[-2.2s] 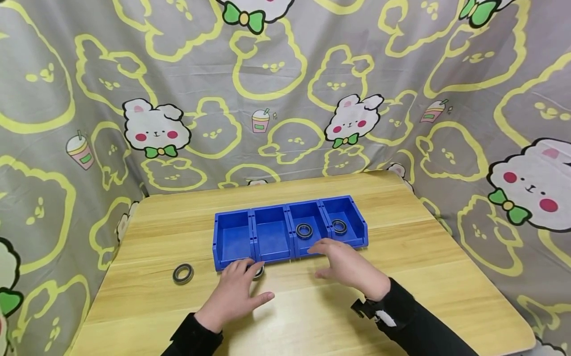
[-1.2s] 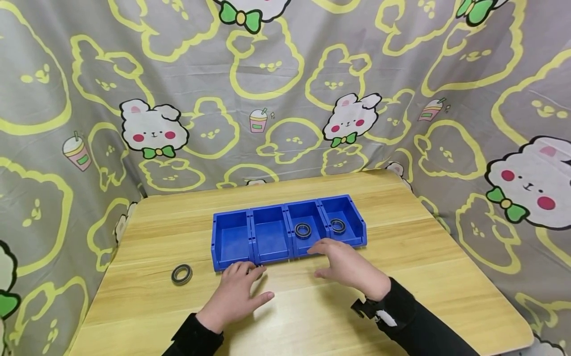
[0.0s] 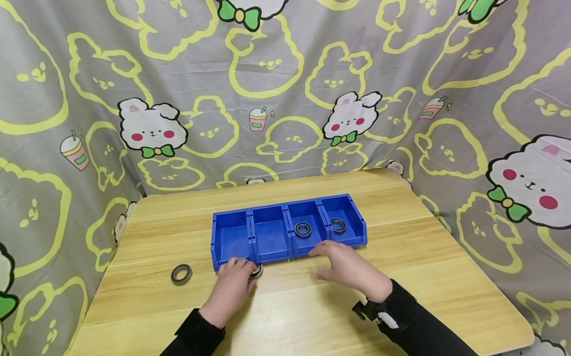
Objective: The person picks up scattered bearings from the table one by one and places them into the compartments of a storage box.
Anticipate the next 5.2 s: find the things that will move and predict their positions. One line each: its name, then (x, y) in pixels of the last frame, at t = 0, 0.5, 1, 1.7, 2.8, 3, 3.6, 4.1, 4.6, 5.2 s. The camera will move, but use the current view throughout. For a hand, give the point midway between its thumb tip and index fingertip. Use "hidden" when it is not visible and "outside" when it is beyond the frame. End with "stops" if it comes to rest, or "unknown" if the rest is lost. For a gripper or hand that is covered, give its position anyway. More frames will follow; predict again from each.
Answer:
black metal ring bearing: (256, 271) (256, 271) (257, 271) (256, 278) (260, 290) (260, 288) (261, 290) (261, 291) (261, 287) (272, 242)
left hand: (262, 278) (262, 279) (260, 277) (261, 289) (266, 295) (271, 287) (269, 294) (268, 295) (267, 291) (279, 247)
right hand: (319, 266) (319, 268) (320, 268) (321, 268) (322, 267) (324, 267) (325, 267) (328, 268) stops

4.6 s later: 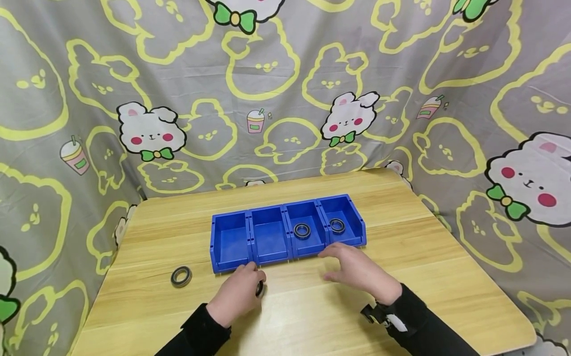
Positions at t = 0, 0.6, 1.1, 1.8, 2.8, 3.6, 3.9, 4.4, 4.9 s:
black metal ring bearing: (260, 288) (270, 243) (276, 229) (276, 232) hidden (275, 235) (268, 236) stops
left hand: (266, 292) (277, 248) (284, 234) (283, 237) (283, 238) (283, 234) (282, 237) (265, 235) (241, 237)

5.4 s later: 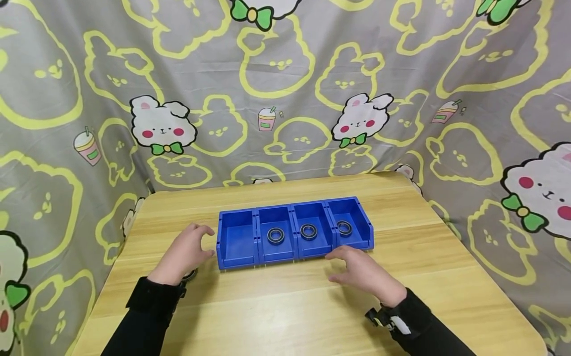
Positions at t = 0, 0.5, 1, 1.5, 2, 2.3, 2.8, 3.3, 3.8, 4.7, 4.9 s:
black metal ring bearing: (189, 274) (190, 270) (191, 267) (191, 268) (191, 268) (192, 268) (192, 259) (200, 244) (220, 235) (243, 236) (244, 238)
left hand: (218, 245) (205, 260) (202, 267) (199, 270) (198, 271) (200, 273) (201, 263) (210, 248) (228, 238) (249, 239) (251, 241)
right hand: (334, 269) (337, 269) (339, 268) (339, 267) (338, 267) (339, 267) (340, 267) (342, 268) (345, 269) (348, 273) (348, 273)

